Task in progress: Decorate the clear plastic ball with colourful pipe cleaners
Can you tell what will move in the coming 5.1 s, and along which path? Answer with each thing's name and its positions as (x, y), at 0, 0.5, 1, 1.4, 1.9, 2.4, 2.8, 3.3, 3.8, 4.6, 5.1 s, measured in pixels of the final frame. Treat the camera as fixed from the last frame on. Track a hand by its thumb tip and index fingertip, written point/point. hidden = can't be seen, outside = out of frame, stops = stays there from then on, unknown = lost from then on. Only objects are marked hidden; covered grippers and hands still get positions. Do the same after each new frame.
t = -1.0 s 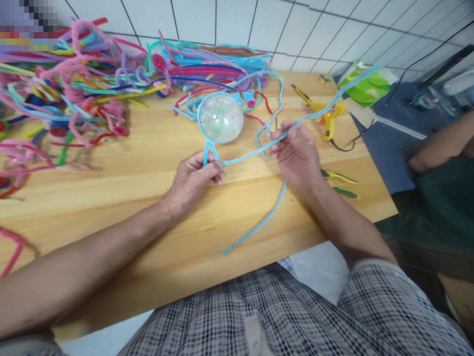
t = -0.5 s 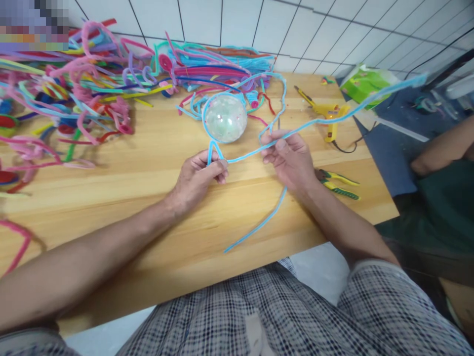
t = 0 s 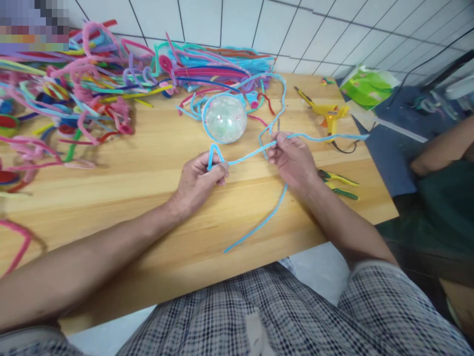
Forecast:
light blue pipe cleaner with triangular bent end: (285, 138) (287, 138) (288, 151) (291, 152) (284, 136) (287, 160) (273, 134) (274, 146) (270, 159) (277, 154) (275, 153)
left hand: (227, 170)/(222, 174) (229, 170)/(223, 174) (232, 170)/(226, 173) (233, 175)/(229, 179) (230, 169)/(223, 174) (230, 170)/(224, 174) (231, 169)/(223, 173) (233, 170)/(228, 175) (243, 170)/(230, 145) (220, 146)/(216, 169) (229, 161)/(220, 174)
right hand: (272, 130)/(273, 138) (269, 133)/(266, 142) (244, 167)/(244, 159) (242, 163)/(243, 162) (260, 148)/(258, 152) (267, 156)/(260, 178) (314, 118)/(272, 148) (300, 128)/(257, 141) (297, 134)/(243, 146) (249, 176)/(246, 170) (240, 173)/(244, 172)

